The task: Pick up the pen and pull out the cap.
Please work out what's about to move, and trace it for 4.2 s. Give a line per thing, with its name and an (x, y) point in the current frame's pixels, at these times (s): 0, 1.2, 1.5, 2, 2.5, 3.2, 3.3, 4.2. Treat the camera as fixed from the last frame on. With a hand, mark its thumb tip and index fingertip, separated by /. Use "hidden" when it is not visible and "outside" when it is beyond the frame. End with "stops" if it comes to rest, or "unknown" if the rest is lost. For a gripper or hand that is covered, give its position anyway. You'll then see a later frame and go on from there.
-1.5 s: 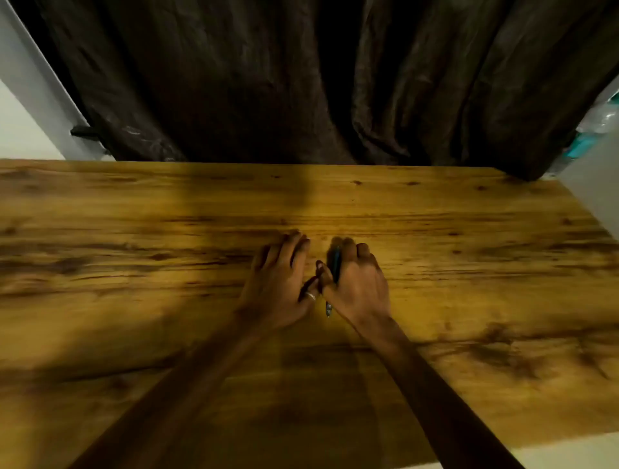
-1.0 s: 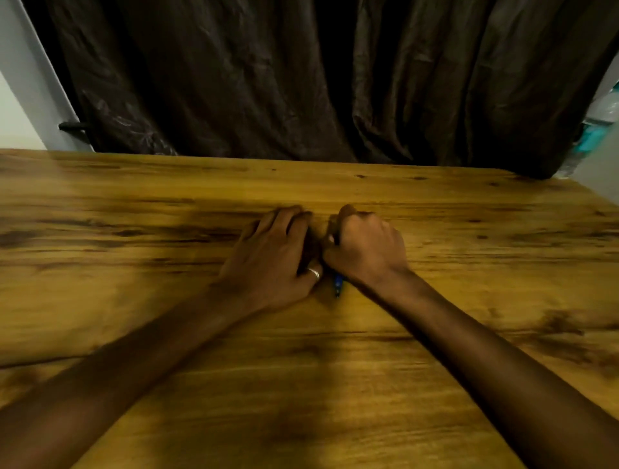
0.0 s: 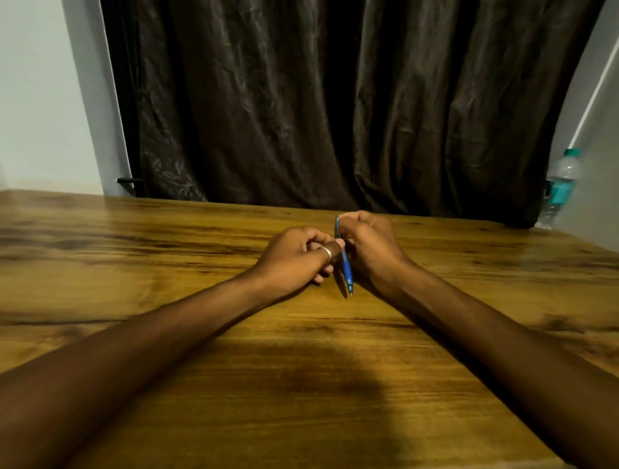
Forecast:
blue mechanical pencil: (344, 257) (323, 272) (316, 259) (316, 259) (316, 259) (308, 265) stops
small metal pencil cap: (338, 219) (339, 229) (338, 250) (335, 258) stops
tiny white pencil eraser: hidden hidden (324, 216) (325, 217) (334, 216) (335, 227) (335, 226) (341, 232)
left hand: (340, 242)/(340, 246) (335, 253)/(337, 261) (324, 237)/(330, 246) stops
right hand: (338, 231)/(340, 235) (341, 224)/(335, 229) (342, 242)/(339, 245) (338, 259)/(338, 263) (344, 215)/(337, 218) (337, 223)/(330, 225) (337, 224)/(330, 226) (344, 231)/(340, 237)

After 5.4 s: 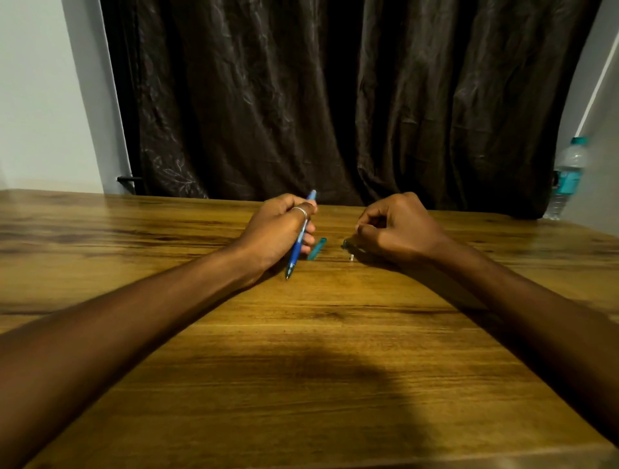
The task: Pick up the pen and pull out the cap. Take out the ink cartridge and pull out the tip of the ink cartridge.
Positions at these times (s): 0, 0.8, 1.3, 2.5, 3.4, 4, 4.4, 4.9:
blue mechanical pencil: (301, 235) (301, 234) (294, 231) (286, 214) (261, 205) (261, 207) (268, 210) (270, 200)
teal lead refill tube: (316, 250) (321, 247) (311, 246) (316, 220) (285, 210) (285, 212) (297, 215) (303, 211)
small teal tube cap: (323, 241) (331, 244) (325, 243) (333, 216) (296, 248) stops
left hand: (310, 199)/(318, 207) (317, 242)/(305, 242) (305, 236)/(294, 238) (308, 219)/(309, 220) (281, 208)/(280, 210) (282, 209)/(280, 211) (292, 215)/(295, 217) (294, 204)/(300, 207)
right hand: (361, 227)/(358, 238) (347, 226)/(346, 231) (347, 226)/(346, 231) (338, 215)/(334, 217) (297, 245)/(297, 240) (302, 242)/(302, 238) (324, 205)/(319, 201) (324, 217)/(319, 210)

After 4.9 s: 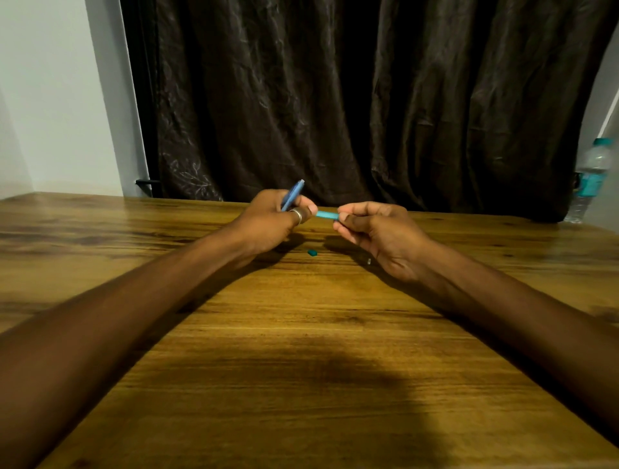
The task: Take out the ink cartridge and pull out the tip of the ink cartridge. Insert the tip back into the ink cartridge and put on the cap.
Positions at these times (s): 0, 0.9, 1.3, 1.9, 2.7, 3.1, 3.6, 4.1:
blue mechanical pencil: (287, 203) (278, 192) (290, 213) (293, 221) (291, 234) (288, 218) (291, 235) (292, 239)
teal lead refill tube: (320, 215) (313, 210) (324, 221) (321, 233) (314, 257) stops
thin pencil lead: hidden hidden hidden (343, 218) (367, 213) (360, 214) (347, 207) (346, 204)
left hand: (312, 207)/(317, 210) (308, 194)/(305, 193) (321, 226)/(322, 226) (324, 233)/(323, 236) (319, 254)/(315, 255) (319, 212)/(314, 225) (317, 218)/(332, 210) (321, 218)/(335, 212)
right hand: (341, 221)/(336, 213) (332, 231)/(328, 221) (347, 218)/(343, 212) (348, 221)/(344, 212) (383, 209)/(377, 201) (381, 209)/(375, 200) (370, 198)/(368, 188) (363, 197)/(362, 187)

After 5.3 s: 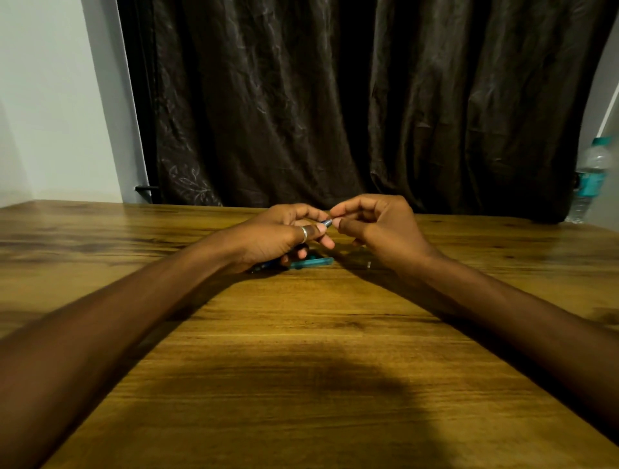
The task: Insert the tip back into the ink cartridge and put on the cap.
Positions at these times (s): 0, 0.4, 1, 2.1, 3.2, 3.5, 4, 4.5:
blue mechanical pencil: (293, 245) (297, 225) (277, 215) (277, 214) (284, 218) (286, 219) (288, 231) (288, 234)
teal lead refill tube: (311, 263) (311, 263) (306, 232) (307, 230) (314, 238) (316, 238) (310, 250) (311, 253)
small teal tube cap: (313, 256) (313, 256) (313, 256) (335, 228) (332, 237) (332, 236) (326, 236) (327, 250)
left hand: (324, 225)/(332, 219) (323, 233)/(320, 227) (303, 236)/(299, 219) (304, 235)/(302, 220) (307, 242)/(308, 225) (308, 240)/(311, 223) (314, 250)/(313, 239) (308, 250)/(308, 241)
right hand: (336, 222)/(331, 211) (345, 219)/(339, 208) (340, 225)/(333, 217) (339, 231)/(333, 221) (338, 243)/(332, 220) (338, 242)/(332, 219) (352, 220)/(350, 210) (360, 216)/(358, 213)

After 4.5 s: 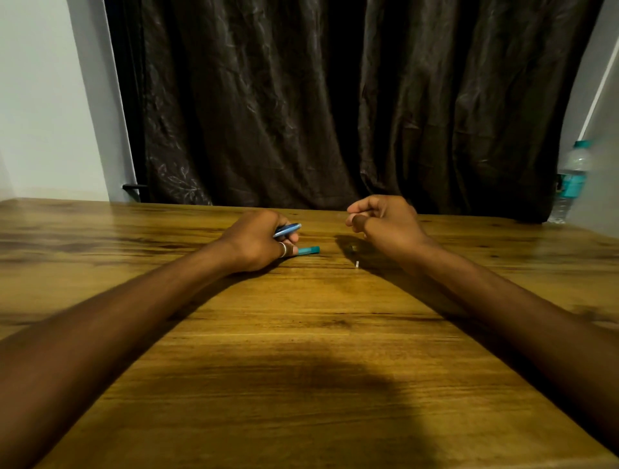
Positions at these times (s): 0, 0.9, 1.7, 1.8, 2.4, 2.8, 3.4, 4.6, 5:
blue mechanical pencil: (277, 233) (288, 231) (287, 234) (287, 234) (291, 250) (290, 251) (288, 253) (292, 250) (294, 249)
small metal pencil cap: (351, 250) (351, 250) hidden hidden hidden hidden hidden (342, 228) (329, 230)
tiny white pencil eraser: (357, 264) (357, 264) (357, 264) (357, 264) (339, 232) (332, 230) stops
left hand: (298, 250)/(297, 240) (311, 221)/(322, 213) (308, 227)/(319, 218) (309, 227)/(320, 219) (317, 237)/(329, 232) (320, 237)/(331, 231) (320, 239)/(331, 234) (315, 246)/(321, 234) (317, 246)/(323, 234)
right hand: (349, 215)/(347, 212) (352, 239)/(346, 236) (362, 248)/(353, 250) (361, 253)/(353, 256) (343, 233)/(342, 221) (336, 232)/(336, 218) (335, 234)/(336, 224) (350, 232)/(344, 224) (339, 236)/(332, 224)

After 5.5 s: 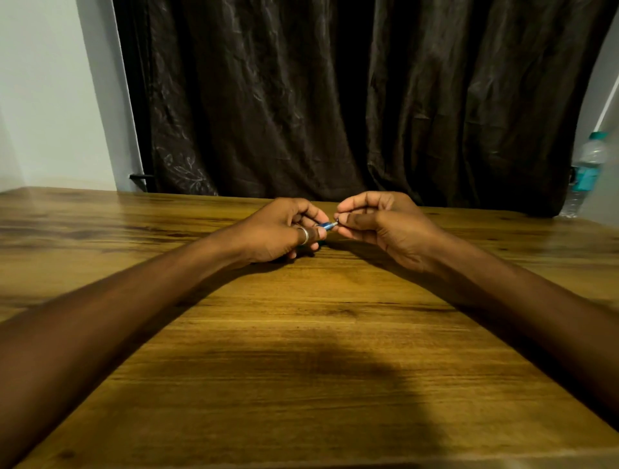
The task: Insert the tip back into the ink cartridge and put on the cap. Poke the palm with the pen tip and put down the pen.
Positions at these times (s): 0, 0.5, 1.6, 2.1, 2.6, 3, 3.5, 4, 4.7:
blue mechanical pencil: (301, 239) (300, 240) (305, 233) (341, 220) (377, 219) (382, 217) (385, 218) stops
small metal pencil cap: (337, 219) (335, 224) hidden (374, 183) (391, 171) hidden hidden hidden hidden
left hand: (323, 234)/(328, 224) (323, 235)/(328, 225) (327, 225)/(328, 210) (340, 227)/(347, 233) (354, 206)/(375, 254) (341, 185)/(374, 257) (343, 185)/(379, 257) (346, 186)/(379, 258) (349, 188)/(383, 259)
right hand: (344, 223)/(339, 211) (341, 227)/(338, 215) (336, 214)/(333, 211) (376, 181)/(365, 182) (394, 162)/(378, 185) (399, 158)/(391, 185) (403, 163)/(392, 184) (401, 165)/(390, 184) (406, 163)/(394, 179)

